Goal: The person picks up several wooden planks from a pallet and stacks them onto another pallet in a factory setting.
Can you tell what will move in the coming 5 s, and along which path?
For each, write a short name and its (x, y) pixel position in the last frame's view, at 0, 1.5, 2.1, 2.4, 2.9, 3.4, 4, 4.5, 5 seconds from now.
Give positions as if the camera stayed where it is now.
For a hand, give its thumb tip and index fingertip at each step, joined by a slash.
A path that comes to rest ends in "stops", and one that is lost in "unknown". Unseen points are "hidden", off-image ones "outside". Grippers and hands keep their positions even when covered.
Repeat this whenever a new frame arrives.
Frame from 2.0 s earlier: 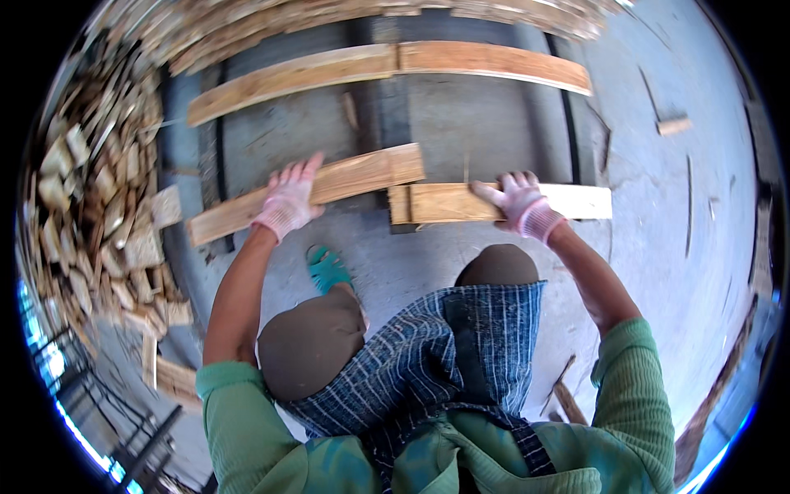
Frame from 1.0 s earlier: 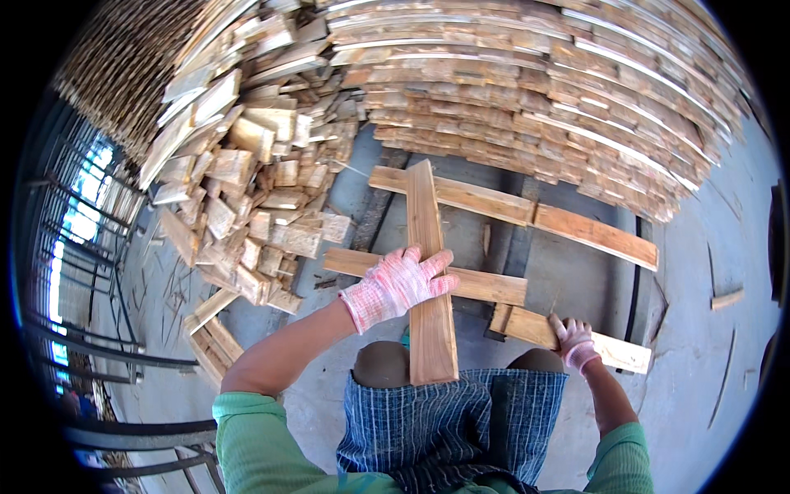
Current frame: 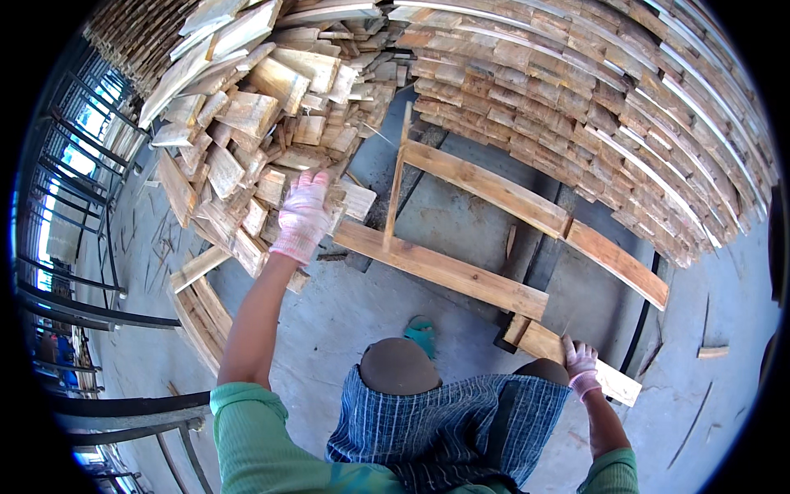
reddish-tan wooden plank: (397, 175) (238, 25) hidden hidden hidden hidden hidden hidden hidden
pale plank with dark lengthwise seam: (197, 324) (197, 324) (197, 324) (197, 324) (197, 324) (207, 333) (232, 361) (258, 380) (519, 301)
left hand: (325, 198)/(334, 172) (202, 90)/(160, 53) (351, 227)/(349, 194) (303, 392)/(296, 374) (301, 387)/(294, 370) (242, 356)/(223, 357) (242, 373)/(239, 354) (315, 398)/(333, 360) (593, 341)/(575, 321)
right hand: (563, 364)/(566, 336) (563, 355)/(565, 330) (549, 364)/(558, 330) (548, 362)/(558, 328) (560, 360)/(569, 319) (573, 362)/(582, 323) (563, 361)/(574, 323) (560, 349)/(572, 320) (552, 360)/(561, 340)

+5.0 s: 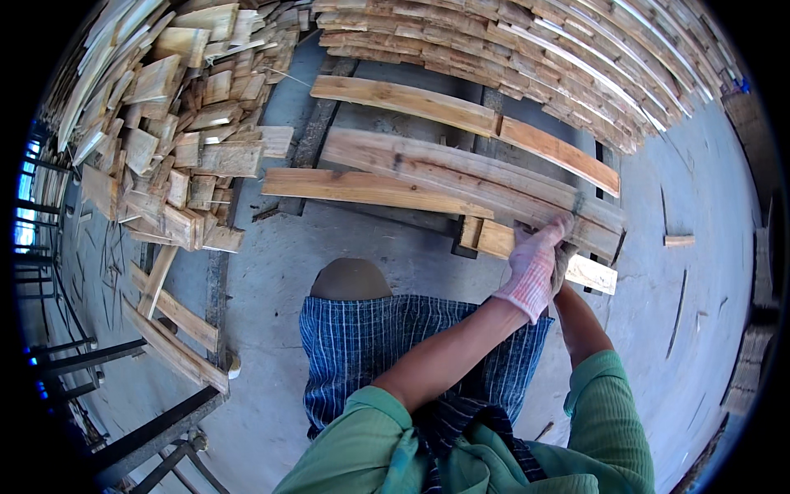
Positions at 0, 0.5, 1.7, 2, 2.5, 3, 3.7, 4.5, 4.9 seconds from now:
pale plank with dark lengthwise seam: (469, 185) (383, 190) (406, 193) (405, 188) (374, 189) (381, 185) stops
bundle of wooden planks: hidden hidden hidden hidden (137, 147) (137, 147) (114, 135) (118, 143) (117, 168)
left hand: (560, 221)/(536, 207) (465, 208)/(455, 212) (386, 213)/(401, 171) (394, 207)/(405, 173) (399, 202)/(413, 174) (288, 208)/(282, 181) (114, 156)/(126, 152) (121, 168)/(137, 180) (117, 203)/(134, 188)
right hand: (521, 264)/(525, 244) (521, 268)/(523, 225) (521, 261)/(520, 232) (520, 259)/(520, 231) (526, 271)/(532, 227) (474, 239)/(474, 205) (141, 121)/(110, 116) (146, 126)/(121, 130) (122, 169)/(104, 167)

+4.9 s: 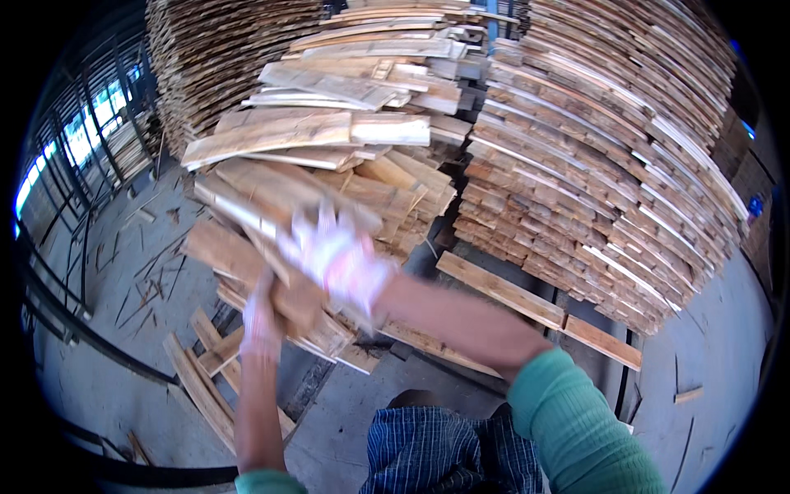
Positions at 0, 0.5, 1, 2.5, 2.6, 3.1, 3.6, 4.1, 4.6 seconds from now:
bundle of wooden planks: (284, 241) (334, 292) (320, 302) (492, 332) (495, 334) (498, 336) (487, 341) stops
left hand: (273, 273)/(285, 268) (287, 336)/(310, 320) (317, 336)/(315, 331) (471, 334)/(456, 315) (471, 328)/(457, 310) (464, 326)/(447, 290) (445, 325)/(438, 291) (462, 338)/(457, 308) (475, 341)/(475, 314)
right hand: (317, 256)/(292, 237) (382, 371)/(361, 356) (355, 315)/(369, 253) (511, 341)/(543, 335) (520, 345)/(545, 337) (552, 365)/(566, 355) (501, 337)/(538, 322) (534, 351)/(554, 332) (492, 325)/(521, 308)

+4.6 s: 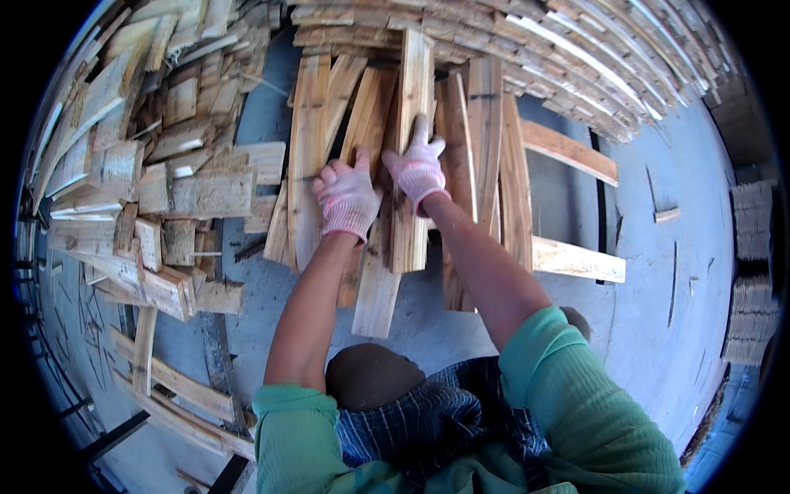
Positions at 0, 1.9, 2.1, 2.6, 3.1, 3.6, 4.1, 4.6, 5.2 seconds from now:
bundle of wooden planks: (395, 185) (389, 179) (387, 177) (361, 169) (342, 175) (376, 177) (370, 180) (359, 179) (379, 186)
left hand: (377, 188)/(362, 150) (328, 186)/(310, 144) (324, 180)/(302, 144) (311, 179)/(292, 170) (299, 186)/(269, 180) (293, 182)/(266, 185) (297, 183)/(267, 179) (296, 179)/(268, 181) (290, 180)/(253, 174)
right hand: (391, 157)/(431, 119) (365, 179)/(411, 153) (365, 181)/(410, 151) (346, 167)/(387, 135) (329, 170)/(369, 141) (453, 187)/(489, 151) (437, 181)/(467, 139) (371, 177)/(406, 143) (493, 188)/(516, 152)

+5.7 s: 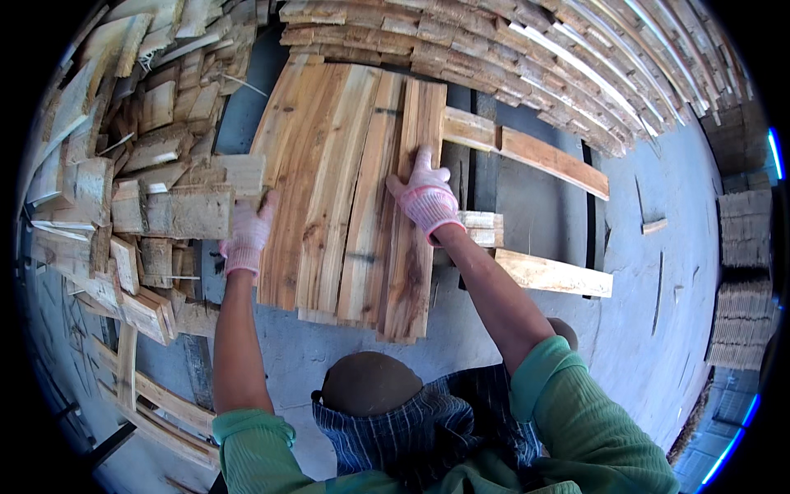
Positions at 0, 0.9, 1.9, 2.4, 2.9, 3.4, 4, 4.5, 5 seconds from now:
long plank with dark cross marks: (185, 212) (185, 212) (185, 212) (185, 212) (185, 212) (186, 219) (239, 359) (320, 363) (392, 355)
small bunch of tan planks: hidden hidden hidden hidden (136, 268) (136, 268) (136, 268) (196, 296) (236, 298)
left hand: (278, 194)/(246, 194) (283, 189)/(249, 194) (274, 194)/(253, 202) (281, 189)/(253, 192) (218, 246)/(227, 231) (160, 212)/(184, 198) (278, 373)/(280, 356) (220, 382)/(194, 361) (187, 304)/(202, 292)
right hand: (397, 180)/(436, 147) (446, 164)/(460, 143) (436, 173)/(454, 156) (440, 169)/(454, 149) (333, 141)/(343, 118) (224, 177)/(240, 150) (215, 365)/(210, 307) (352, 392)/(365, 342) (456, 404)/(436, 320)

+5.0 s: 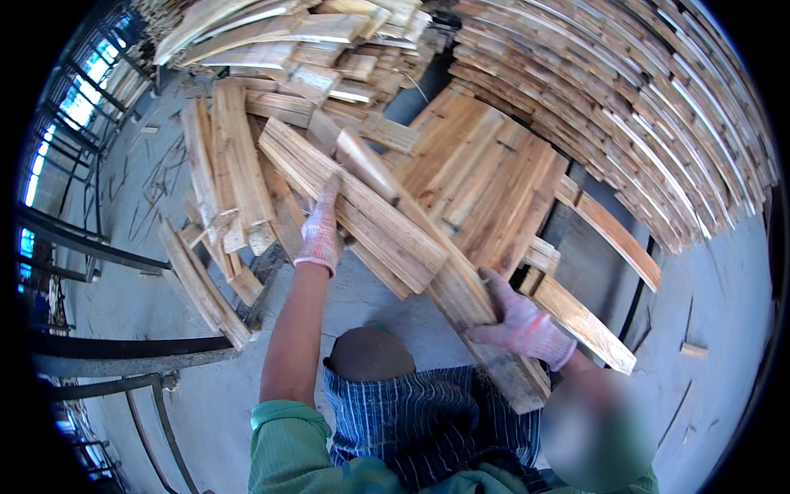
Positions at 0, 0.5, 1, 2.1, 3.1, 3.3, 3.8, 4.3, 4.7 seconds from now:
long plank with dark cross marks: (447, 272) (512, 256) (477, 226) (481, 213) (494, 207) (486, 202) (464, 170) stops
small bunch of tan planks: (352, 207) (355, 213) (360, 218) (555, 262) (572, 266) (568, 264) (576, 247) stops
brown rough-edged plank: (290, 127) (290, 127) (290, 127) (290, 127) (290, 127) (290, 127) (354, 152) (407, 212) (456, 225)
left hand: (335, 175)/(331, 190) (359, 242)/(315, 237) (360, 204)/(319, 200) (422, 205)/(409, 177) (528, 230)/(526, 195) (496, 219)/(484, 186) (364, 167)/(341, 176) (440, 273)/(438, 268) (412, 252)/(405, 257)
right hand: (471, 334)/(486, 269) (519, 352)/(538, 300) (474, 272)/(500, 258) (549, 243)/(569, 233) (543, 242)/(573, 234) (545, 244)/(573, 231) (513, 212)/(534, 207) (457, 207)/(471, 188) (457, 259)/(475, 231)

